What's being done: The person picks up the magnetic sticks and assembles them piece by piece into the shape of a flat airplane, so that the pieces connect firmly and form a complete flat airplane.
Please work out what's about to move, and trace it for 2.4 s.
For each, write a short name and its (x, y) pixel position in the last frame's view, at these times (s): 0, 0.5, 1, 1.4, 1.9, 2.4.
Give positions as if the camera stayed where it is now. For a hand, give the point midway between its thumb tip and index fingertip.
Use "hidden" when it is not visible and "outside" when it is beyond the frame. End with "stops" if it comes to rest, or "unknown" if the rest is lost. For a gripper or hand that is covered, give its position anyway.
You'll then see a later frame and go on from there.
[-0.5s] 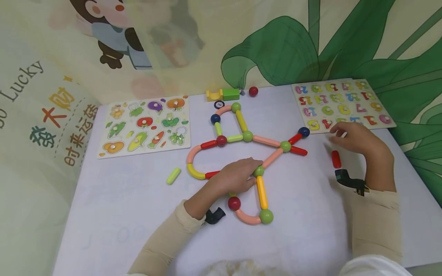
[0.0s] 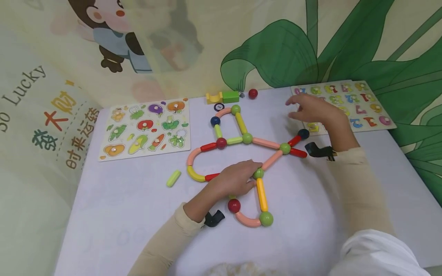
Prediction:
red magnetic ball: (253, 94) (253, 94) (263, 114) (298, 132) (323, 153) hidden
right hand: (287, 113) (251, 99) (259, 119) (291, 136) (315, 157) unknown

